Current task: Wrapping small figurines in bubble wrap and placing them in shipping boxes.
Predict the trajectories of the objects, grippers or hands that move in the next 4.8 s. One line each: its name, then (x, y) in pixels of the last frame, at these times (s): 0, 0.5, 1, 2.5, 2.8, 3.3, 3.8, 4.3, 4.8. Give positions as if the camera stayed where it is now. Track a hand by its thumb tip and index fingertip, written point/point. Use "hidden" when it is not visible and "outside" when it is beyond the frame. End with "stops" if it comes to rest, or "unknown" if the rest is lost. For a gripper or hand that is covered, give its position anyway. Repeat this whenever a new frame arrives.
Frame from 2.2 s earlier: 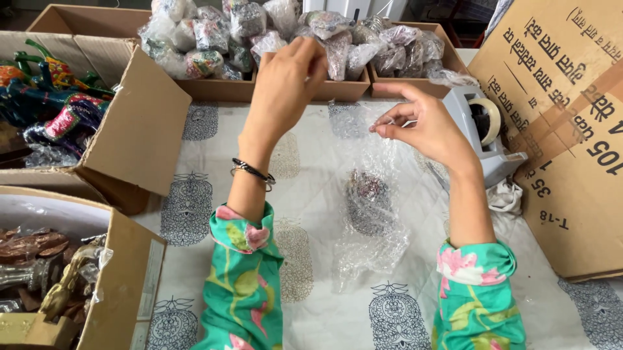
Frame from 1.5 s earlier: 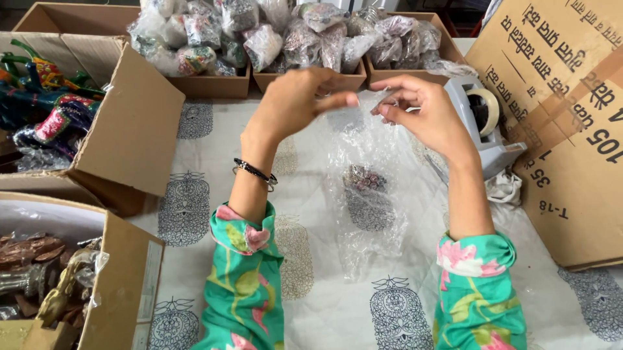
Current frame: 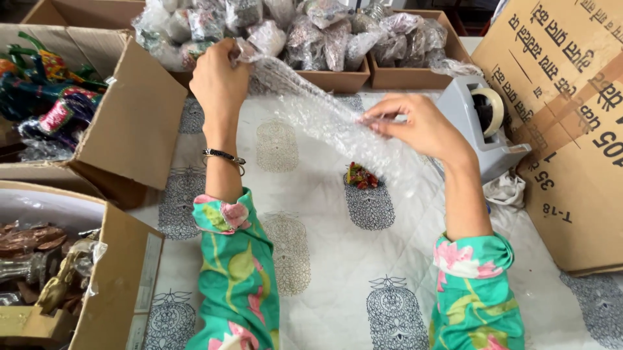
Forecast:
clear bubble wrap sheet: (346, 131) (348, 130) (364, 156) (366, 157) (352, 162) (360, 167) (383, 169) (363, 143) (339, 202)
left hand: (240, 61)/(232, 43) (224, 87)/(218, 66) (349, 132)/(340, 116) (367, 101)/(358, 95) (364, 100)/(359, 94) (363, 101)/(363, 94) (364, 83)/(358, 76) (366, 76)/(360, 69) (284, 47)/(279, 43)
right hand: (372, 125)/(362, 116) (378, 119)/(366, 110) (378, 123)/(368, 113) (377, 109)/(376, 106) (377, 128)/(378, 99) (379, 136)/(381, 104) (379, 117)/(385, 87) (374, 116)/(376, 108) (336, 169)/(333, 162)

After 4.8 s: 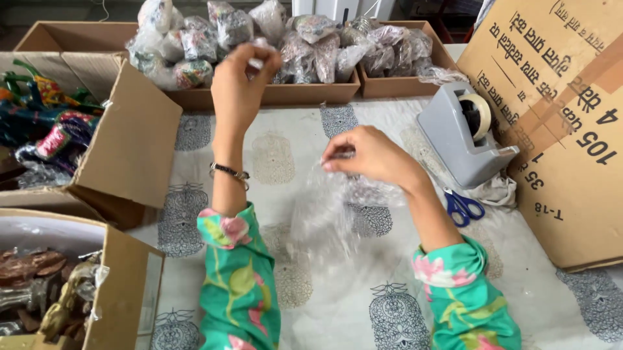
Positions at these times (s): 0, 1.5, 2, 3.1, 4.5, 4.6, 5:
clear bubble wrap sheet: (336, 209) (352, 193) (355, 169) (352, 158) (376, 183) (376, 178) (379, 174)
left hand: (279, 59)/(275, 56) (295, 119)/(290, 104) (355, 130)/(348, 128) (354, 110)/(355, 88) (374, 86)/(363, 72) (383, 97)/(373, 85) (363, 96)/(370, 86)
right hand: (332, 176)/(329, 170) (361, 152)/(360, 145) (367, 132)/(363, 119) (376, 129)/(383, 100) (390, 102)/(407, 79) (390, 102)/(405, 79) (385, 107)/(399, 79)

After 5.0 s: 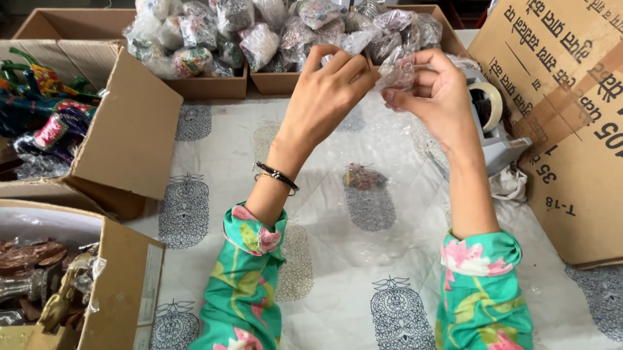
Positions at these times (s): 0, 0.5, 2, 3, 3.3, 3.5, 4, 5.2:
clear bubble wrap sheet: (382, 165) (374, 170) (381, 169) (378, 167) (374, 162) (377, 167) (368, 168) (356, 155)
left hand: (363, 84)/(371, 74) (357, 81)/(352, 77) (370, 84)/(367, 56) (370, 83)/(364, 44) (369, 83)/(365, 46) (368, 85)/(365, 49) (338, 84)/(335, 58) (345, 74)/(345, 65)
right hand: (387, 95)/(402, 65) (385, 109)/(389, 78) (370, 99)/(379, 94) (372, 100)/(378, 97) (380, 94)/(381, 93) (388, 92)/(387, 93) (412, 125)/(417, 120) (371, 139)/(361, 123)

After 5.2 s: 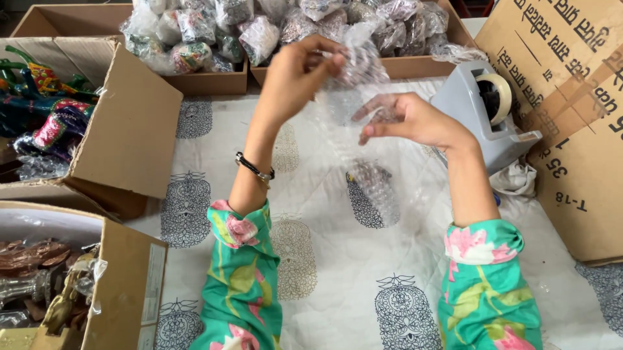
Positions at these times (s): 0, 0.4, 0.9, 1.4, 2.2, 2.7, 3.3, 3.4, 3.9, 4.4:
clear bubble wrap sheet: (355, 146) (350, 165) (322, 178) (327, 179) (350, 165) (349, 159) (352, 163) (353, 159) (354, 159) (354, 168)
small multicolored figurine: (369, 175) (369, 175) (369, 175) (381, 171) (357, 197) (368, 193) (366, 196) (368, 195) (359, 189) (360, 196)
left hand: (342, 63)/(342, 54) (290, 62)/(288, 60) (299, 115)/(294, 104) (341, 216)/(322, 196) (357, 228)/(342, 147) (364, 233)/(363, 192) (347, 212)/(348, 208) (348, 209)/(347, 205) (350, 199)/(346, 193) (350, 193)/(345, 186)
right hand: (370, 130)/(359, 114) (373, 182)/(354, 156) (389, 175)/(386, 160) (385, 182)/(385, 167) (367, 199)/(367, 187) (369, 197)/(369, 184) (387, 188)/(374, 175) (389, 203)/(373, 179) (365, 201)/(367, 191) (374, 190)/(374, 188)

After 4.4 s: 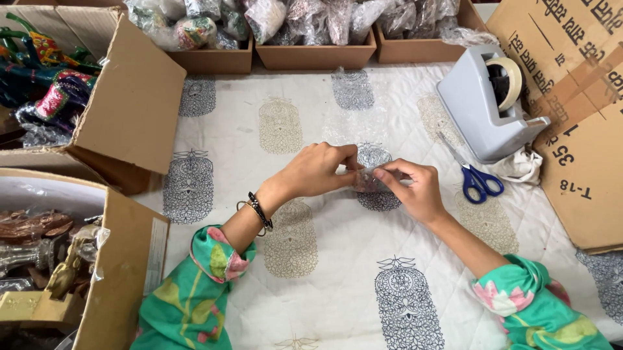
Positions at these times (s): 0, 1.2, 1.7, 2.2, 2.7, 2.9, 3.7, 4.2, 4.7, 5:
clear bubble wrap sheet: (358, 151) (370, 156) (367, 154) (366, 153) (360, 151) (359, 151) (355, 151) (358, 148) (361, 152) (365, 155)
small multicolored figurine: (365, 178) (372, 178) (364, 173) (365, 170) (359, 168) (360, 165) (358, 166) (363, 165) stops
left hand: (354, 176)/(349, 168) (360, 185)/(368, 169) (354, 181)/(356, 163) (355, 180)/(362, 146) (352, 180)/(349, 145) (353, 179)/(345, 143) (350, 176)/(334, 165) (365, 192)/(364, 141) (349, 184)/(358, 139) (352, 180)/(351, 149)
right hand: (378, 173)/(378, 172) (383, 167)/(384, 151) (382, 172)/(379, 153) (367, 183)/(377, 145) (367, 182)/(371, 153) (369, 174)/(373, 151) (374, 165)/(384, 152) (377, 165)/(379, 157) (369, 186)/(377, 155) (373, 180)/(378, 148)

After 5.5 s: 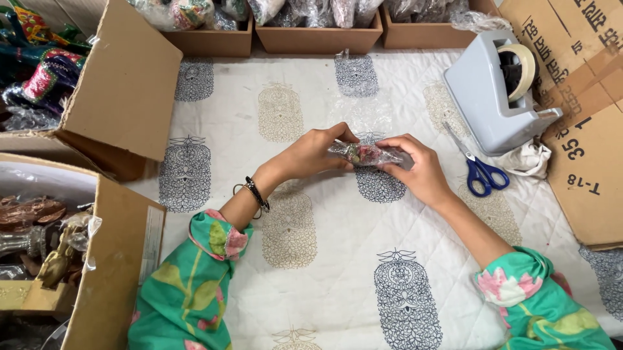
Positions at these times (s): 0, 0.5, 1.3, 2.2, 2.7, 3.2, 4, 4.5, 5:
clear bubble wrap sheet: (367, 144) (364, 139) (362, 143) (368, 149) (365, 151) (363, 150) (362, 157) (360, 162) (360, 162)
left hand: (351, 170)/(353, 140) (350, 162)/(349, 136) (350, 158)/(344, 145) (352, 173)/(348, 154) (349, 164)/(347, 144) (350, 165)/(346, 142) (350, 154)/(342, 146) (339, 141)/(336, 143) (349, 146)/(342, 136)
right hand: (379, 168)/(379, 144) (376, 167)/(383, 133) (383, 156)/(392, 140) (384, 153)/(394, 140) (374, 169)/(378, 145) (380, 155)/(381, 145) (385, 153)/(395, 143) (369, 178)/(372, 153) (369, 181)/(369, 154)

